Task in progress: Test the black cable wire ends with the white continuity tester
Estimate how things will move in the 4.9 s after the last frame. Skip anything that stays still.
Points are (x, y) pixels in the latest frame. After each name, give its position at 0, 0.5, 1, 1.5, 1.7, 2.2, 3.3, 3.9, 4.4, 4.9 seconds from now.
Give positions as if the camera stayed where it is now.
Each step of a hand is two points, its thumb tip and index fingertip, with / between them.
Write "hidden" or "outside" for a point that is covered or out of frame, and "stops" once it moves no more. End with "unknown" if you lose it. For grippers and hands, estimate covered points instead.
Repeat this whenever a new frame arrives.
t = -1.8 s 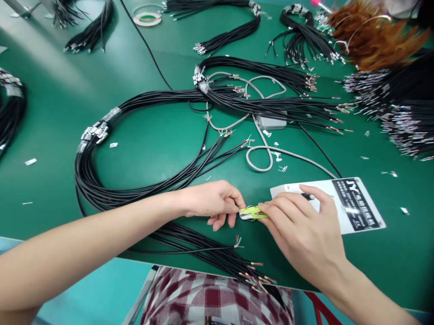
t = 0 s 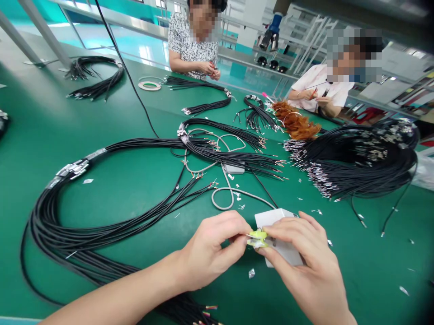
white tester box with yellow-green clip: (279, 235) (281, 235) (281, 235) (283, 236) (285, 237) (282, 236) (282, 240) stops
left hand: (247, 236)/(257, 249) (248, 234)/(255, 246) (245, 238)/(253, 248) (241, 232)/(250, 233) (247, 239)/(263, 239) (249, 245)/(257, 253) (256, 234)/(256, 242) (245, 236)/(252, 239) (247, 237)/(250, 246) (249, 237)/(248, 242)

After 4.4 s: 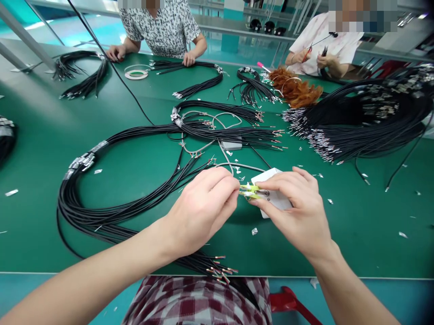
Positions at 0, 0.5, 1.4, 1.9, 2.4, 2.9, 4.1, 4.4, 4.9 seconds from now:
left hand: (237, 190)/(240, 198) (239, 190)/(240, 196) (236, 187)/(241, 195) (235, 187)/(242, 188) (240, 183)/(242, 189) (242, 189)/(249, 198) (239, 187)/(238, 192) (229, 180)/(236, 180) (224, 193)/(236, 192)
right hand: (251, 197)/(258, 190) (252, 197)/(258, 191) (251, 197)/(257, 191) (251, 198)/(256, 192) (251, 200)/(254, 193) (248, 198)/(253, 193) (244, 198)/(249, 193) stops

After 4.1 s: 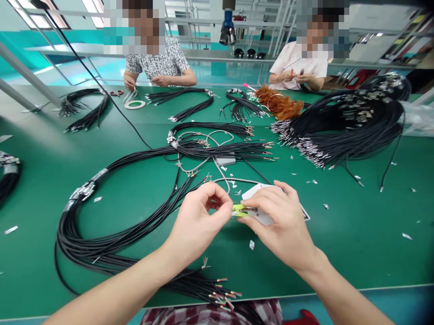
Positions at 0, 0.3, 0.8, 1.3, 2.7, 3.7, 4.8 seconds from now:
left hand: (231, 204)/(230, 210) (222, 199)/(228, 198) (218, 212)/(230, 209) (230, 208)/(236, 215) (239, 214)/(247, 211) (227, 208)/(234, 209) (232, 218)/(237, 212)
right hand: (239, 215)/(243, 209) (238, 215)/(240, 209) (237, 217)/(241, 211) (248, 215)/(250, 210) (253, 218)/(253, 213) (251, 216)/(251, 213) (245, 220)/(243, 215)

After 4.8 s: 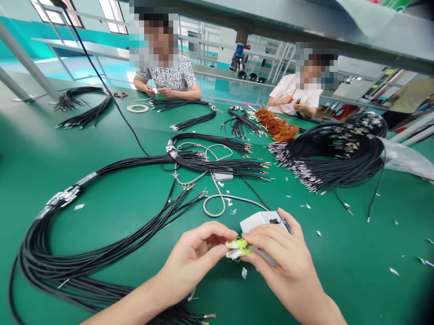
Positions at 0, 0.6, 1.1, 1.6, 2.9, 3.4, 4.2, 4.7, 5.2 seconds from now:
single black cable with stripped ends: (13, 311) (13, 311) (13, 311) (13, 311) (13, 311) (13, 311) (13, 311) (13, 311) outside
left hand: (232, 247)/(237, 239) (232, 245)/(242, 249) (239, 248)/(256, 254) (244, 277)/(230, 284) (208, 253)/(200, 269) (225, 262)/(218, 273) (202, 255)/(210, 251) (181, 284)/(180, 287) (174, 296)/(177, 304)
right hand: (244, 248)/(243, 242) (249, 252)/(251, 244) (250, 252)/(251, 244) (243, 261)/(243, 256) (223, 258)/(226, 252) (227, 251)/(223, 248) (221, 254)/(218, 248) (216, 247)/(215, 237) (203, 295)/(201, 283)

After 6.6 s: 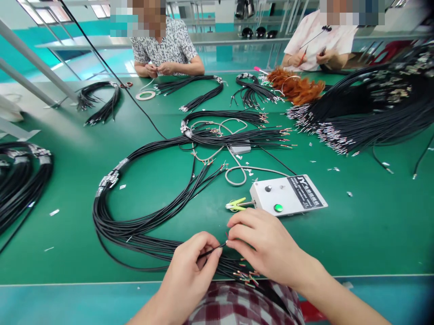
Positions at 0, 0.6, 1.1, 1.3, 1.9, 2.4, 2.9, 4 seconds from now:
left hand: (219, 247)/(219, 259) (217, 242)/(215, 251) (216, 242)/(213, 249) (221, 239)/(222, 226) (224, 224)/(219, 231) (220, 222)/(215, 231) (218, 227)/(216, 221) (221, 227)/(225, 227)
right hand: (230, 239)/(230, 243) (228, 241)/(227, 228) (219, 233)/(221, 238) (220, 230)/(221, 237) (229, 232)/(224, 229) (231, 235)/(224, 235) (227, 234)/(220, 235) (233, 230)/(229, 233)

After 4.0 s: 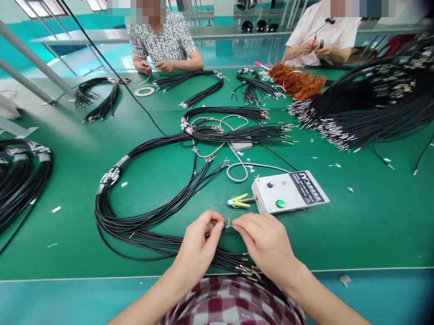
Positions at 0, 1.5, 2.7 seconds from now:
left hand: (224, 223)/(227, 223) (221, 204)/(218, 212) (227, 201)/(226, 207)
right hand: (236, 225)/(231, 228) (245, 202)/(244, 199) (244, 200)/(244, 203)

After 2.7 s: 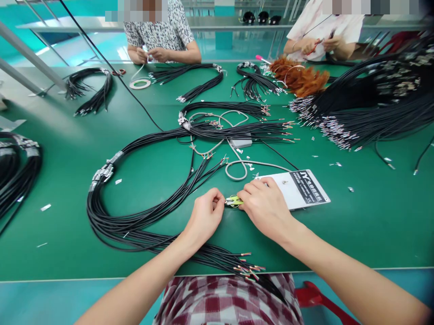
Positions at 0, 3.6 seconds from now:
long U-shaped bundle of black cables: (94, 203) (79, 203)
left hand: (225, 200)/(224, 206) (182, 189)/(178, 194)

